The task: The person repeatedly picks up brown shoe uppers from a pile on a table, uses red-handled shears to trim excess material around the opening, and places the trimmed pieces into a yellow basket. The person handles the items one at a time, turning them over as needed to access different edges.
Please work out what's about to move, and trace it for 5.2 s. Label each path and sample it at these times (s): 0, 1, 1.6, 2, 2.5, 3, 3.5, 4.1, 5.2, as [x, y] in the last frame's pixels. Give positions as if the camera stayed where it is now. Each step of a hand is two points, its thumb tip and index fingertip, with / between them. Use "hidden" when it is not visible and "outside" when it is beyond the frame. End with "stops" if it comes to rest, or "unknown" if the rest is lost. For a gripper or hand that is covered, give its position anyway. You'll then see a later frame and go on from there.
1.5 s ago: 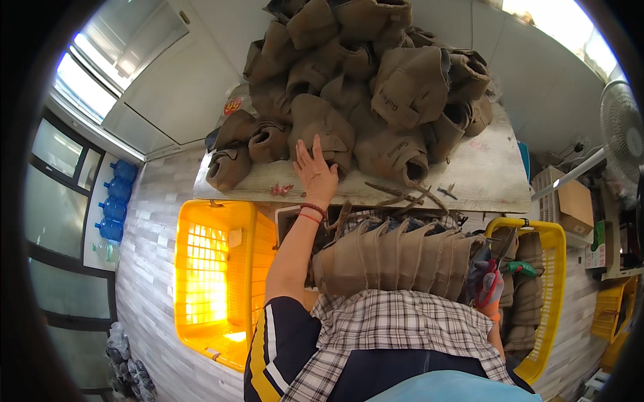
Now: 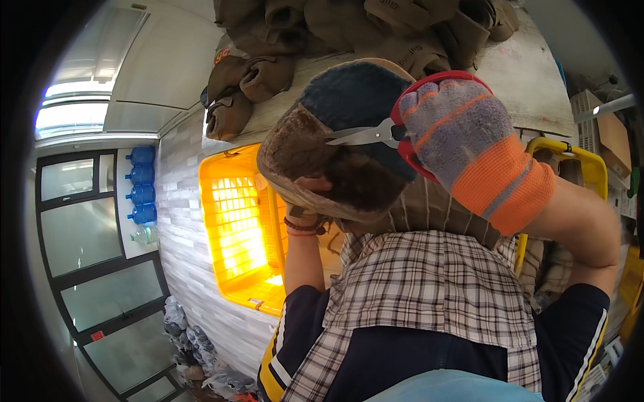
red-handled shears: [397, 131] [565, 174] [594, 223] [615, 214] [586, 251] [531, 198] [512, 217] [524, 222] [624, 244]
nested stack of brown shoe uppers: [443, 209] [443, 209] [443, 209] [443, 209] [457, 169] [450, 173] [431, 188] [425, 193] [493, 206]
brown shoe upper: [337, 141] [534, 138] [585, 176] [581, 212] [553, 234] [541, 205] [525, 210] [528, 205] hidden
brown shoe upper: [408, 12] [408, 12] [408, 12] [408, 12] [408, 12] [408, 12] outside outside [612, 195]
left hand: [296, 179]/[305, 156] [489, 160]/[486, 87] [530, 170]/[550, 96] [558, 224]/[586, 164] [490, 219]/[507, 218] [479, 229]/[485, 232] [405, 40]/[380, 29] [267, 42]/[281, 37] [543, 137]/[555, 139]
right hand: [423, 145]/[419, 114] [548, 158]/[533, 129] [575, 211]/[579, 169] [586, 218]/[578, 186] [570, 244]/[576, 230] [513, 208]/[510, 196] [510, 215]/[502, 203] [509, 224]/[512, 215] [606, 233]/[619, 198]

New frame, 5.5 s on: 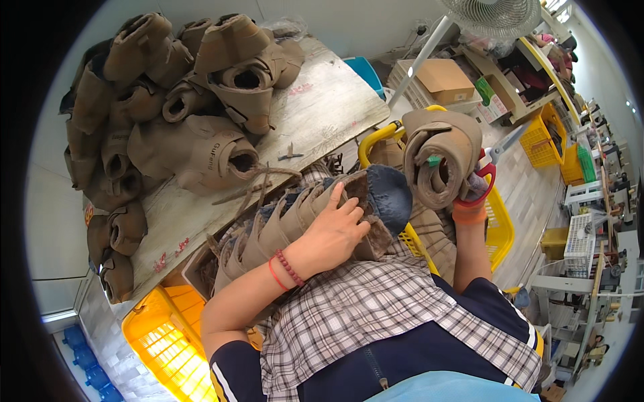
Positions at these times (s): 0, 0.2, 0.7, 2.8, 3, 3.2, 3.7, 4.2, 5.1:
red-handled shears: [490, 166] [450, 182] [375, 208] [499, 174] [498, 184] [500, 193] [408, 205] [386, 221] [394, 229]
nested stack of brown shoe uppers: [297, 221] [290, 224] [286, 227] [288, 223] [309, 216] [309, 215] [306, 216] [301, 233] [315, 238]
brown shoe upper: [441, 156] [410, 197] [393, 197] hidden hidden hidden hidden hidden hidden
brown shoe upper: [213, 156] [213, 156] [213, 156] [442, 163] [449, 177] [450, 188] [428, 206] [406, 216] [409, 216]
brown shoe upper: [233, 42] [233, 42] [233, 42] [233, 42] [233, 42] [233, 42] [233, 42] [234, 30] [361, 129]
left hand: [353, 232]/[360, 229] [349, 244]/[358, 240] [352, 246]/[347, 245] [380, 207]/[394, 190] [386, 233]/[401, 219] [369, 247]/[378, 239] [366, 255]/[369, 249] [231, 64]/[230, 31] [277, 138]/[280, 125]
right hand: [472, 179]/[465, 144] [435, 204]/[422, 173] [359, 229]/[354, 209] [469, 181]/[460, 150] [478, 192]/[470, 173] [482, 192]/[473, 173] [386, 233]/[378, 216] [368, 237]/[360, 224] [378, 240]/[380, 224]

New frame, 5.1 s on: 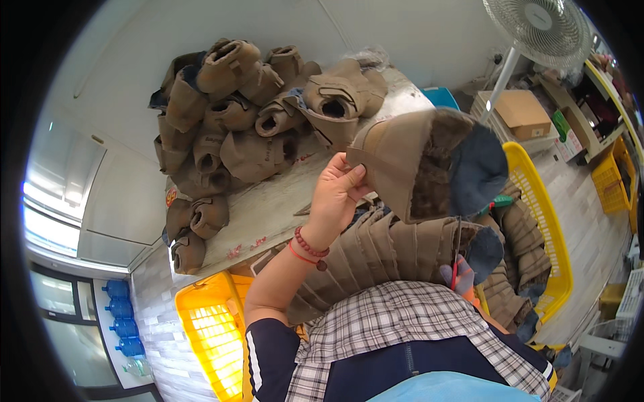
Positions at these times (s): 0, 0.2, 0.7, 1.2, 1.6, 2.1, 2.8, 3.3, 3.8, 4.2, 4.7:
red-handled shears: [456, 261] [469, 264] [536, 271] [512, 258] [471, 251] [482, 255] [485, 244] [469, 228] [461, 224] [455, 243] [474, 251]
nested stack of brown shoe uppers: [382, 256] [391, 258] [405, 259] [378, 232] [379, 264] [370, 256] [357, 266] [359, 263] [348, 280] [349, 273] [350, 262]
brown shoe upper: [428, 166] [449, 179] [458, 207] [483, 265] [469, 256] hidden hidden hidden hidden hidden hidden
left hand: [360, 166]/[362, 156] [380, 194]/[388, 181] [399, 213]/[403, 199] [438, 259]/[445, 247] [384, 228]/[400, 202] [360, 210]/[372, 193] [272, 304]/[273, 300] [282, 298]/[284, 284] [279, 317]/[287, 292] [286, 330]/[287, 308] [232, 305]/[241, 310]
right hand: [439, 269]/[444, 255] [450, 271]/[454, 259] [505, 269]/[518, 251] [488, 264]/[499, 245] [450, 265]/[450, 252] [464, 267]/[461, 256] [473, 264]/[469, 250] [461, 243]/[455, 231] [449, 229]/[432, 224] [451, 250]/[434, 252] [462, 256]/[459, 244]

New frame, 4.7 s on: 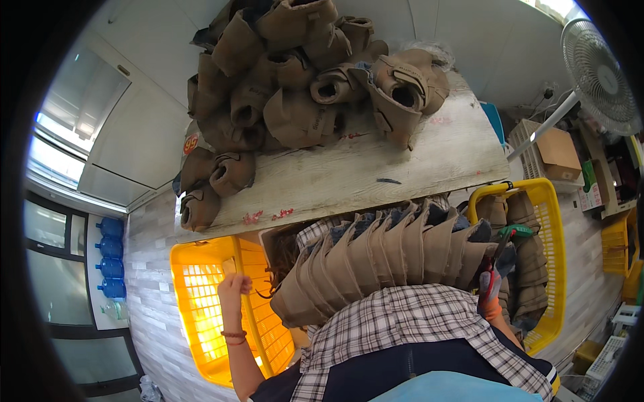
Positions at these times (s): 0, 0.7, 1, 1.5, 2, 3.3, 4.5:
red-handled shears: [493, 271] [529, 263] [541, 230] [447, 167] [377, 189] [564, 286] [489, 295]
nested stack of brown shoe uppers: [382, 256] [394, 263] [394, 263] [394, 263] [394, 263] [413, 235] [399, 259]
brown shoe upper: [297, 22] [303, 19] [294, 13] [363, 127] [342, 179] [547, 270] hidden
left hand: [239, 274]/[247, 280] [283, 26]/[282, 15] [251, 21]/[247, 11] [276, 167]/[285, 158] [288, 217]/[298, 200] [481, 281]/[498, 271] [397, 146]/[392, 149]
right hand: [483, 274]/[480, 261] [526, 266]/[519, 249] [529, 234]/[531, 210] [464, 182]/[474, 157] [399, 186]/[398, 173] [542, 280]/[557, 264] [489, 297]/[478, 294]

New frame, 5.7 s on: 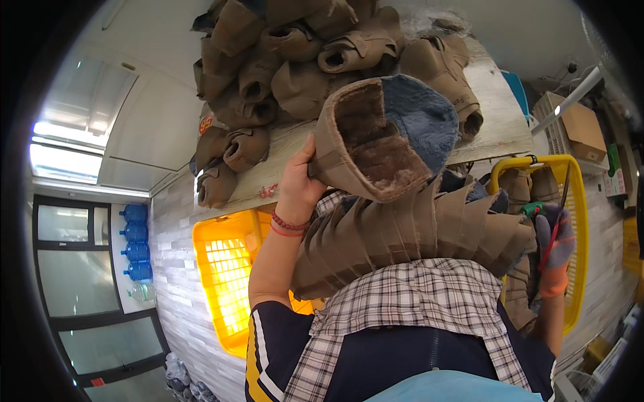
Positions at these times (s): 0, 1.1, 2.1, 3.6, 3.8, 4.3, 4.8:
red-handled shears: [553, 229] [576, 273] [506, 223] [499, 242] [504, 244] [503, 242] [493, 250]
nested stack of brown shoe uppers: [408, 231] [435, 202] [416, 229] [401, 217] [390, 221] [392, 238] [420, 229]
brown shoe upper: [382, 139] [561, 245] [516, 225] hidden hidden hidden hidden
brown shoe upper: [448, 80] [448, 80] [448, 80] [371, 96] [346, 130] [363, 156] [533, 161]
left hand: [311, 137]/[326, 131] [484, 249]/[494, 245] [373, 213]/[379, 191] [319, 107]/[329, 94] [274, 149]/[294, 134] [275, 158]/[305, 144] [482, 187]/[499, 176]
right hand: [537, 218]/[547, 202] [568, 267]/[578, 244] [482, 250]/[478, 213] [477, 239]/[480, 232] [483, 244]/[490, 245] [483, 242]/[490, 237] [491, 249]/[489, 238]

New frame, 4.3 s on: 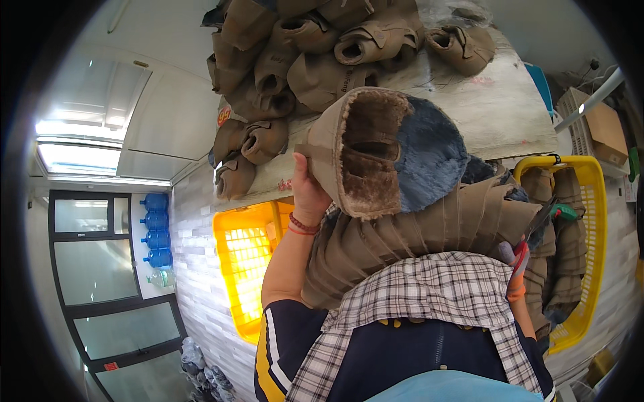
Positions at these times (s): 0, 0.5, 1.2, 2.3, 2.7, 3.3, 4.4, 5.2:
red-handled shears: [523, 246] [513, 254] [561, 298] [582, 286] [573, 274] [543, 239] [564, 216] [522, 111]
nested stack of brown shoe uppers: [413, 233] [446, 227] [468, 187] [459, 188] [456, 185] [416, 223] [394, 232] [365, 126]
brown shoe upper: [382, 153] [552, 168] [552, 257] [545, 280] [541, 267] [529, 238] hidden hidden
left hand: [292, 154]/[323, 138] [506, 194]/[524, 182] [516, 258]/[527, 250] [510, 255]/[508, 252] [509, 256]/[508, 253] [259, 286]/[269, 289] [271, 284]/[283, 249] [265, 178]/[272, 176]
right hand: [503, 244]/[510, 239] [510, 253]/[509, 241] [551, 300]/[551, 274] [566, 293]/[573, 275] [554, 272]/[560, 255] [522, 249]/[529, 235] [533, 244]/[528, 199] [518, 111]/[511, 108]

